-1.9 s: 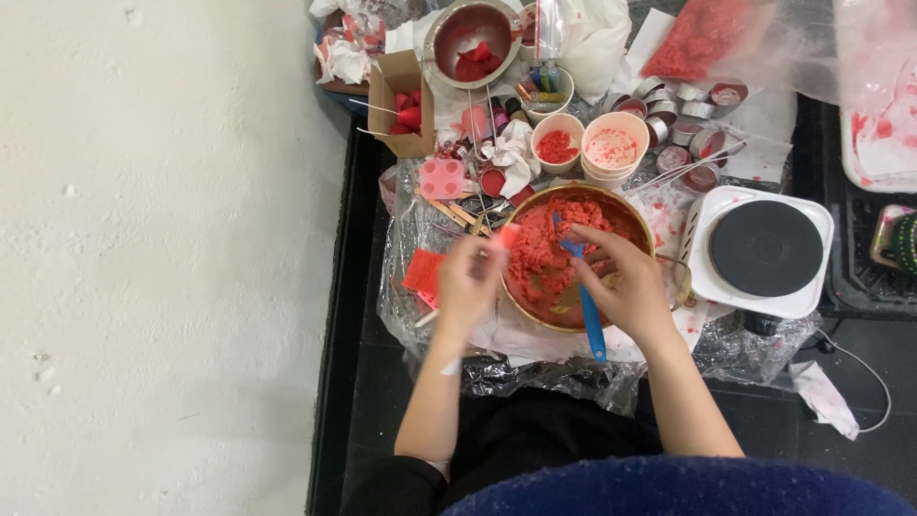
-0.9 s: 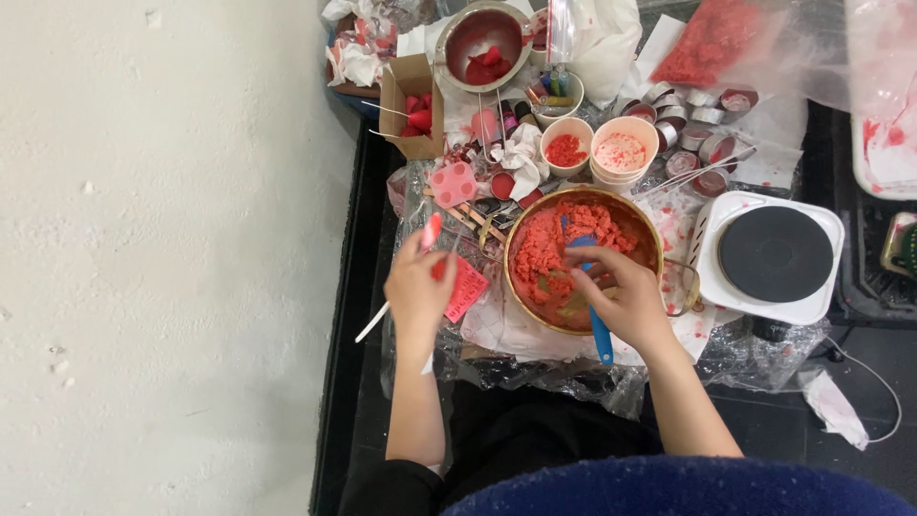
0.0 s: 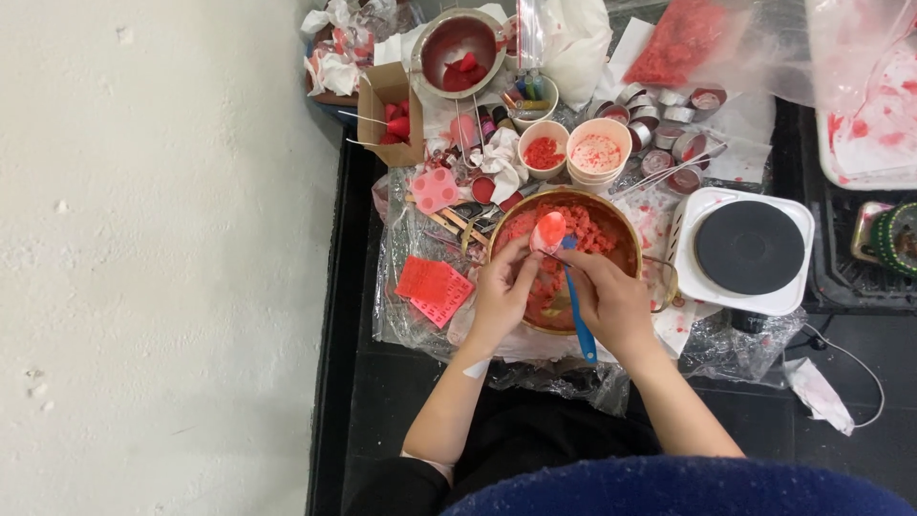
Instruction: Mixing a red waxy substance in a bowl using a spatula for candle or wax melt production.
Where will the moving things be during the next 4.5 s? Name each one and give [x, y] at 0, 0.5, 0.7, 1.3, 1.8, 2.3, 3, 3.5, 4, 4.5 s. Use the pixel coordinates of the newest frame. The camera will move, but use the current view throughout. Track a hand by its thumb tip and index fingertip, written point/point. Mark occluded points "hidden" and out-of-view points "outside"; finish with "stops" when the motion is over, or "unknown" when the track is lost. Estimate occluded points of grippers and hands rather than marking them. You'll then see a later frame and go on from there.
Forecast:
left hand: [539, 257]/[541, 234] [537, 266]/[545, 244] [534, 262]/[541, 254] [542, 269]/[547, 256] [546, 268]/[547, 273] [542, 267]/[545, 258] [549, 262]/[555, 265] [541, 262]/[546, 261] stops
right hand: [574, 269]/[565, 250] [577, 274]/[563, 261] [575, 270]/[559, 259] [559, 272]/[569, 274] [561, 272]/[573, 270] [560, 268]/[566, 273] [565, 262]/[571, 269] [559, 261]/[561, 261] [557, 262]/[557, 245] [569, 253]/[571, 243]

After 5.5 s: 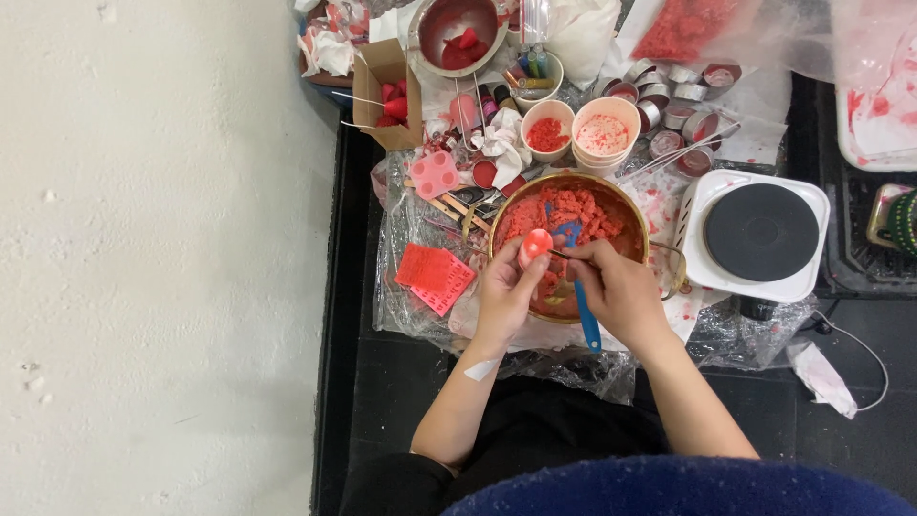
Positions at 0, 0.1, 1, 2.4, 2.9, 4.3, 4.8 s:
small metal scraper blade: [559, 254] [553, 253] [552, 256] [559, 249] [561, 242] [573, 230] [572, 232]
left hand: [543, 257]/[547, 241] [550, 263]/[552, 240] [548, 258]/[548, 268] [553, 255]/[558, 241] [556, 250]/[557, 244] [550, 260]/[553, 243] [544, 253]/[544, 237]
right hand: [572, 264]/[574, 252] [570, 262]/[574, 253] [566, 254]/[572, 263] [570, 251]/[581, 260] [573, 241]/[585, 254] [583, 240]/[579, 227] [583, 243]/[578, 221]

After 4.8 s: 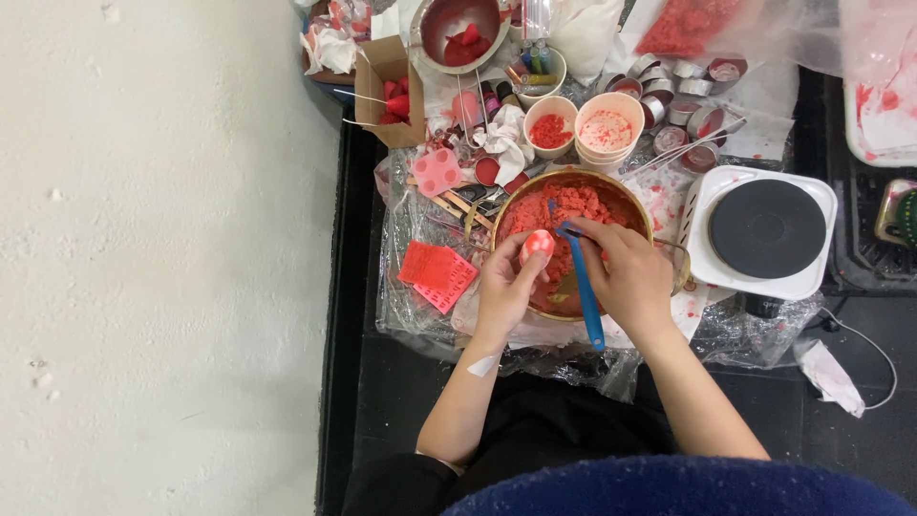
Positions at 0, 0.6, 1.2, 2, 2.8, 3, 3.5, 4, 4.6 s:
white plastic spoon coated in red wax: [534, 249] [532, 261] [532, 253] [539, 248] [527, 260] [491, 266] [431, 242] stops
blue spatula: [585, 288] [585, 288] [585, 288] [585, 288] [585, 288] [585, 288] [585, 288] [585, 288] [641, 277]
small metal scraper blade: [570, 232] [552, 258] [562, 249] [575, 239] [579, 233] [594, 236] [594, 233] hidden hidden
left hand: [543, 253]/[543, 237] [548, 263]/[545, 248] [548, 254]/[543, 240] [542, 259]/[544, 236] [547, 264]/[553, 251] [514, 261]/[524, 248] [455, 230]/[453, 219] [509, 272]/[515, 266] [438, 244]/[425, 234]
right hand: [582, 243]/[577, 221] [567, 257]/[577, 268] [586, 232]/[594, 228] [580, 250]/[578, 233] [584, 246]/[582, 233] [596, 247]/[599, 240] [597, 249]/[595, 230] [568, 257]/[567, 233] [632, 281]/[637, 272]

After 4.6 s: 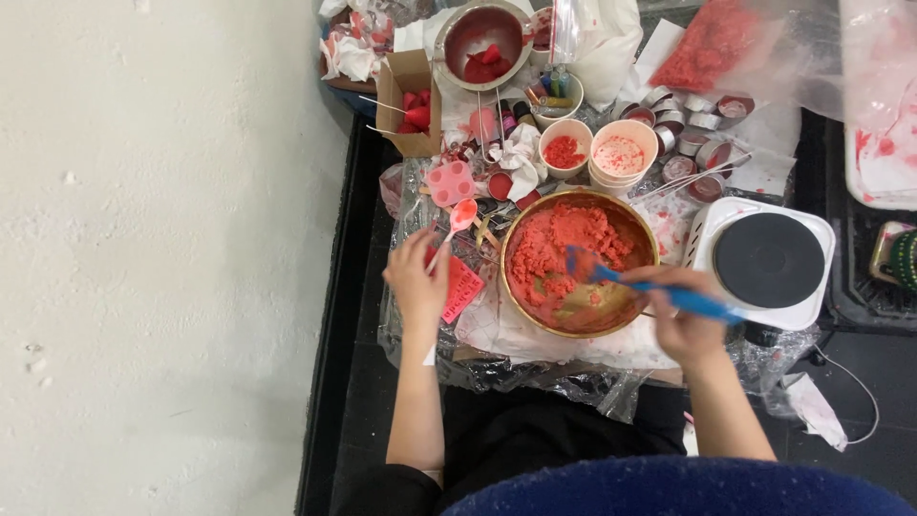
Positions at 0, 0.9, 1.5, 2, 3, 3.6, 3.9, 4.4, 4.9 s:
blue spatula: [652, 288] [626, 276] [639, 254] [590, 199] [617, 224] [651, 218] [643, 200] [575, 215] [593, 221]
left hand: [447, 247]/[434, 235] [492, 235]/[490, 211] [489, 235]/[485, 212] [494, 237]/[492, 210] [501, 256]/[500, 211] [502, 256]/[505, 211] [500, 257]/[500, 207] [499, 250]/[498, 206] [511, 237]/[499, 208]
right hand: [642, 291]/[648, 282] [627, 287]/[619, 275] [647, 237]/[644, 240] [591, 193]/[592, 187] [608, 209]/[604, 216] [633, 221]/[639, 215] [626, 205]/[634, 196] [561, 228]/[564, 220] [580, 225]/[574, 220]

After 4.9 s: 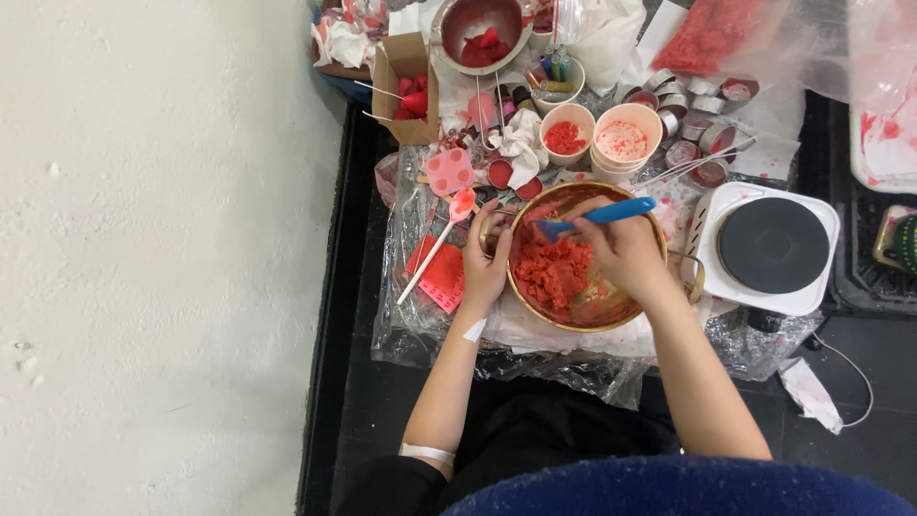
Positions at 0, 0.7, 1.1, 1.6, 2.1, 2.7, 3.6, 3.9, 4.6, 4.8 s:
blue spatula: [593, 218] [552, 232] [603, 251] [679, 249] [659, 272] [622, 251] [656, 235] [694, 233] [624, 311] [602, 297]
right hand: [580, 221]/[573, 216] [544, 247]/[542, 237] [589, 265]/[582, 275] [648, 256]/[639, 256] [650, 262]/[632, 272] [615, 241]/[603, 250] [640, 241]/[640, 232] [673, 232]/[675, 230] [597, 308]/[592, 320] [575, 299]/[565, 307]

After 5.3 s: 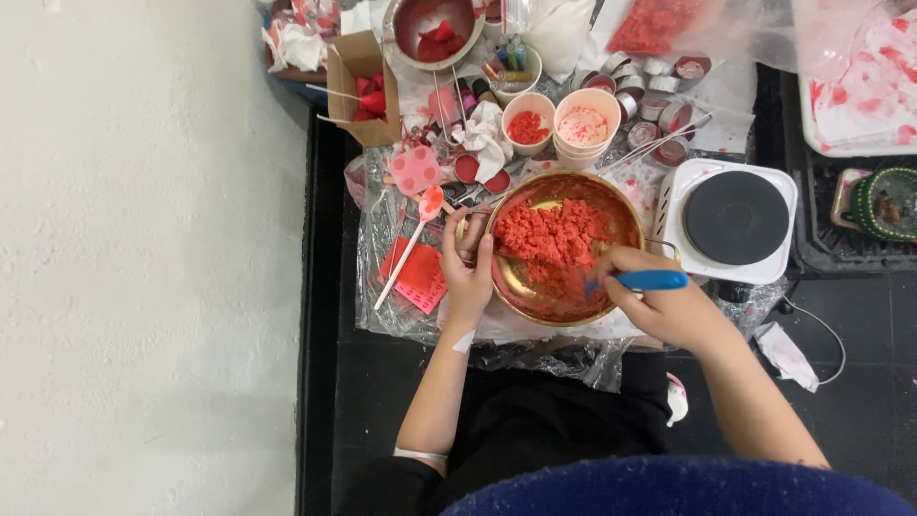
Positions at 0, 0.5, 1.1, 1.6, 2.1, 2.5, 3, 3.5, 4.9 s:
blue spatula: [632, 281] [645, 292] [586, 295] [597, 304] [595, 282] [595, 282] [603, 306] [604, 306] [548, 286]
left hand: [487, 237]/[468, 209] [491, 237]/[469, 211] [487, 236]/[464, 213] [482, 238]/[460, 215] [470, 253]/[464, 221] [465, 251]/[460, 220] [464, 250]/[463, 219] [463, 250]/[460, 219] [466, 241]/[470, 208]
right hand: [602, 278]/[595, 281] [634, 275]/[620, 292] [564, 276]/[552, 299] [572, 283]/[568, 306] [585, 260]/[572, 289] [569, 272]/[562, 271] [562, 301]/[558, 314] [559, 302]/[551, 276] [537, 260]/[539, 289]

